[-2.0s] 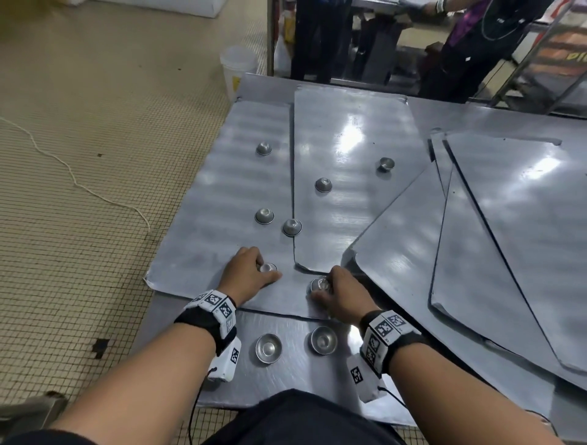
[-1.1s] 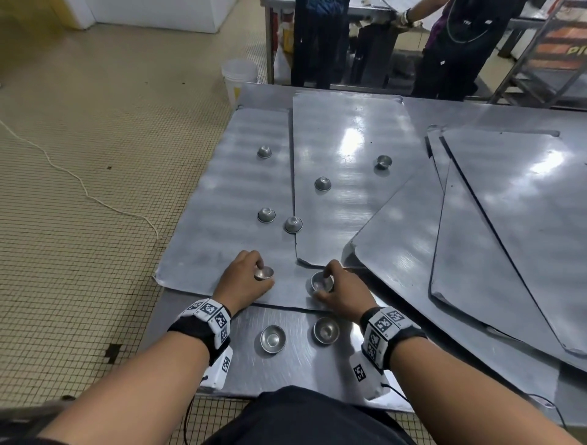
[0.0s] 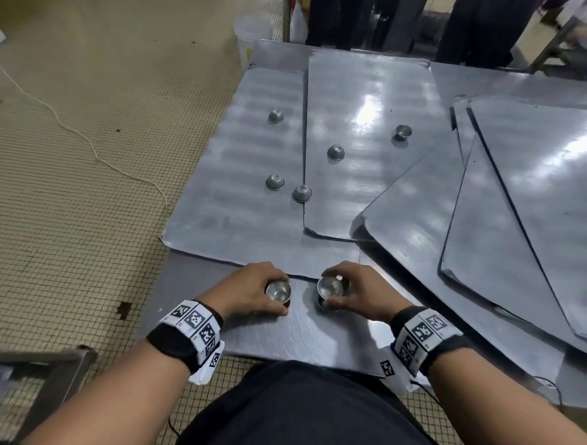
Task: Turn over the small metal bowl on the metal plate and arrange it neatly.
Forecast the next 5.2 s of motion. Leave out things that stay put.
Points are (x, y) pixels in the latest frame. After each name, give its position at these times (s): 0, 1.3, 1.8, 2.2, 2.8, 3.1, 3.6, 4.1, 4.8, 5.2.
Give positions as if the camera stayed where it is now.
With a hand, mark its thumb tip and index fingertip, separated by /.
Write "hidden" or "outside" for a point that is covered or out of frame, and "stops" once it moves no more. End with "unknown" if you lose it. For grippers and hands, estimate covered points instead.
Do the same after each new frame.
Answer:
small metal bowl: (278, 292) (278, 265) (279, 240) (274, 231) stops
small metal bowl: (330, 288) (335, 276) (329, 240) (322, 222) (319, 218) stops
small metal bowl: (275, 182) (275, 182) (275, 182) (275, 182) (275, 182) (277, 183) (272, 192) (271, 197) (267, 191) (264, 197)
small metal bowl: (302, 194) (302, 194) (302, 194) (302, 194) (302, 194) (302, 194) (310, 194) (320, 196) (334, 194) (335, 197)
left hand: (289, 312)/(288, 284) (285, 280)/(285, 252) (283, 252)/(284, 228) (279, 239)/(278, 217) (276, 187)/(272, 168) (277, 191)/(276, 171) (277, 197)/(266, 189) (275, 202)/(271, 189) (274, 195)/(267, 182) (271, 205)/(262, 190)
right hand: (323, 305)/(322, 278) (329, 294)/(330, 264) (321, 255)/(325, 230) (314, 228)/(319, 210) (309, 198)/(313, 186) (305, 201)/(304, 183) (309, 195)/(317, 191) (315, 198)/(324, 191) (327, 195)/(334, 186) (328, 200)/(336, 197)

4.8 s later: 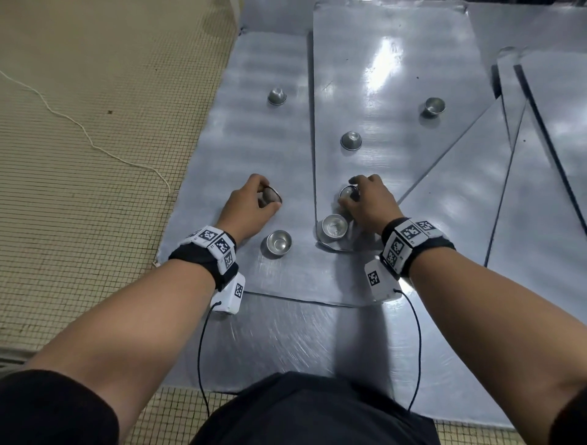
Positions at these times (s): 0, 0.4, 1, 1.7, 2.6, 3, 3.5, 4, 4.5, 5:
small metal bowl: (271, 195) (267, 203) (272, 215) (276, 236) (315, 192) (345, 174) (347, 179) stops
small metal bowl: (349, 194) (351, 198) (347, 206) (329, 223) (399, 177) (380, 173) (377, 179) stops
small metal bowl: (351, 140) (351, 140) (351, 140) (351, 140) (351, 140) (351, 140) (353, 137) (348, 138) (334, 149) (347, 149)
small metal bowl: (434, 106) (434, 106) (434, 106) (434, 106) (434, 106) (434, 106) (434, 106) (426, 112) (404, 149) (387, 158)
left hand: (279, 203)/(269, 187) (276, 214)/(264, 197) (288, 227)/(275, 206) (287, 255)/(279, 229) (319, 210)/(320, 188) (350, 185)/(343, 147) (360, 143)/(356, 118) (355, 147)/(349, 135) (336, 159)/(325, 156) (362, 165)/(349, 144)
right hand: (342, 197)/(350, 183) (342, 204)/(352, 198) (328, 222)/(339, 199) (319, 237)/(323, 218) (387, 193)/(392, 180) (369, 180)/(383, 152) (430, 114)/(447, 94) (422, 116)/(429, 106) (399, 153)/(402, 144) (377, 166)/(384, 148)

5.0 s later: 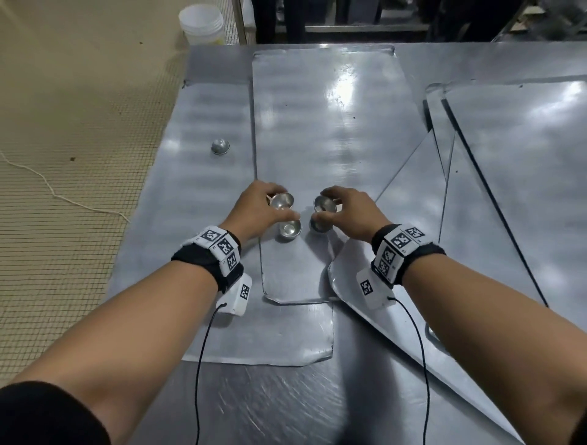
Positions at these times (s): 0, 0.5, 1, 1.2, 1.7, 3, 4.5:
small metal bowl: (282, 201) (286, 224) (274, 199) (274, 199) (274, 199) hidden hidden
small metal bowl: (325, 205) (322, 220) (312, 201) (312, 203) (316, 205) (321, 221) outside
small metal bowl: (219, 146) (219, 146) (219, 146) (219, 145) (238, 173) (278, 221) outside
left hand: (299, 215)/(286, 194) (297, 240)/(293, 212) (274, 175)/(260, 155) (232, 149)/(217, 128) (245, 172)/(237, 170) (288, 231)/(280, 222) outside
right hand: (314, 215)/(322, 194) (316, 230)/(316, 209) (303, 212)/(306, 194) (302, 213)/(304, 195) (304, 216)/(308, 202) (313, 231)/(316, 214) outside

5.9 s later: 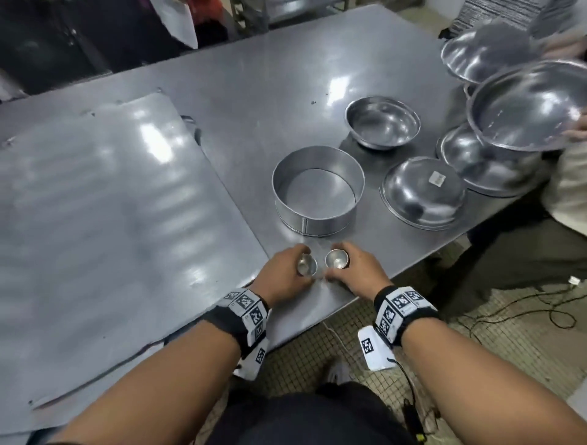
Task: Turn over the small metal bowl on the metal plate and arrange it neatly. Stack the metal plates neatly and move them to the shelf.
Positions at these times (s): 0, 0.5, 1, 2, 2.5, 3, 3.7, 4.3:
small metal bowl: (337, 260) (345, 238) (354, 233) stops
small metal bowl: (305, 265) (315, 248) (331, 241) stops
rectangular metal plate: (119, 229) (119, 229) (119, 229) (147, 223) (133, 226) (131, 224) (129, 236) (137, 249)
rectangular metal plate: (18, 321) (18, 321) (18, 321) outside outside outside (191, 361) (241, 343)
left hand: (318, 275)/(310, 254) (327, 257)/(315, 238) (348, 251)/(329, 233) (71, 345)/(31, 337) (20, 349)/(2, 356) outside (5, 386)/outside (65, 420)/(34, 428)
right hand: (321, 275)/(330, 251) (341, 249)/(347, 230) (355, 241)/(354, 220) (232, 254)/(250, 225) (210, 268)/(235, 241) (205, 269)/(230, 244) (218, 277)/(239, 251) (247, 288)/(260, 258)

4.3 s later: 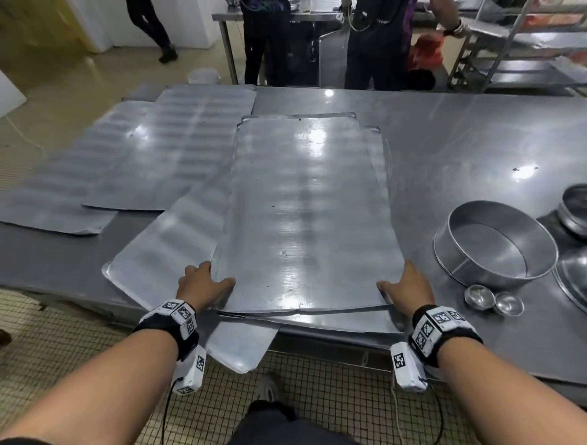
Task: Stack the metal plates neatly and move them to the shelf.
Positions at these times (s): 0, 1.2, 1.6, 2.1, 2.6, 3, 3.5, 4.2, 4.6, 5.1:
rectangular metal plate: (307, 209) (292, 197) (294, 190) (301, 188) (294, 187) (294, 187) (296, 188) (299, 187) (304, 195) (291, 194)
rectangular metal plate: (349, 321) (329, 307) (330, 298) (332, 301) (342, 300) (342, 300) (342, 300) (342, 300) (342, 300) (368, 169)
rectangular metal plate: (174, 248) (190, 212) stops
left hand: (233, 280)/(213, 273) (241, 202)/(228, 201) (249, 190)/(233, 189) (252, 185)/(238, 184) (243, 189)/(230, 190) (247, 181)/(238, 190) (247, 183)/(237, 191) (223, 240)/(210, 245) (209, 265)/(202, 259) (216, 256)/(201, 265)
right hand: (379, 283)/(401, 268) (369, 231)/(386, 226) (364, 213)/(381, 213) (368, 219)/(382, 213) (365, 212)/(382, 206) (359, 202)/(378, 195) (372, 206)/(387, 202) (381, 264)/(388, 267) (380, 286)/(387, 286) (366, 284)/(381, 278)

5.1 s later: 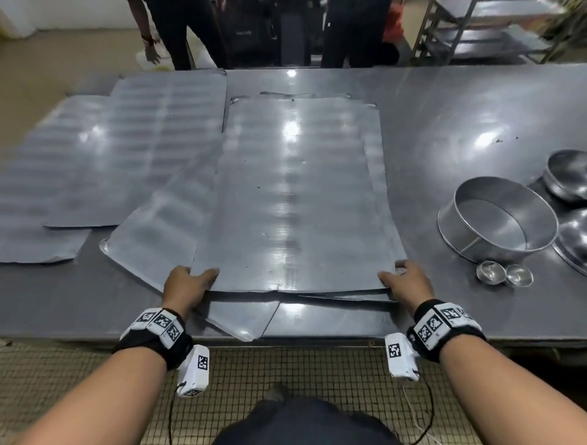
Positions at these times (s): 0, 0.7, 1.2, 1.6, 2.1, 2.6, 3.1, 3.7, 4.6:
rectangular metal plate: (295, 191) (290, 190) (311, 187) (314, 187) (307, 189) (305, 192) (306, 187) (311, 201) (327, 277)
rectangular metal plate: (371, 156) (364, 144) (305, 291) (307, 291) (303, 293) (299, 299) hidden hidden hidden
left hand: (219, 266)/(201, 276) (221, 257)/(205, 276) (228, 255)/(215, 264) (219, 262)/(208, 252) (221, 255)/(201, 246) (225, 257)/(207, 271) (228, 241)/(222, 249) (228, 259)/(217, 268) (233, 369)/(220, 381)
right hand: (379, 274)/(392, 266) (381, 272)/(393, 271) (377, 286)/(395, 273) (387, 285)/(399, 269) (395, 284)/(410, 270) (396, 301)/(399, 290) (413, 289)/(413, 287) (415, 294)/(417, 291) (442, 369)/(446, 379)

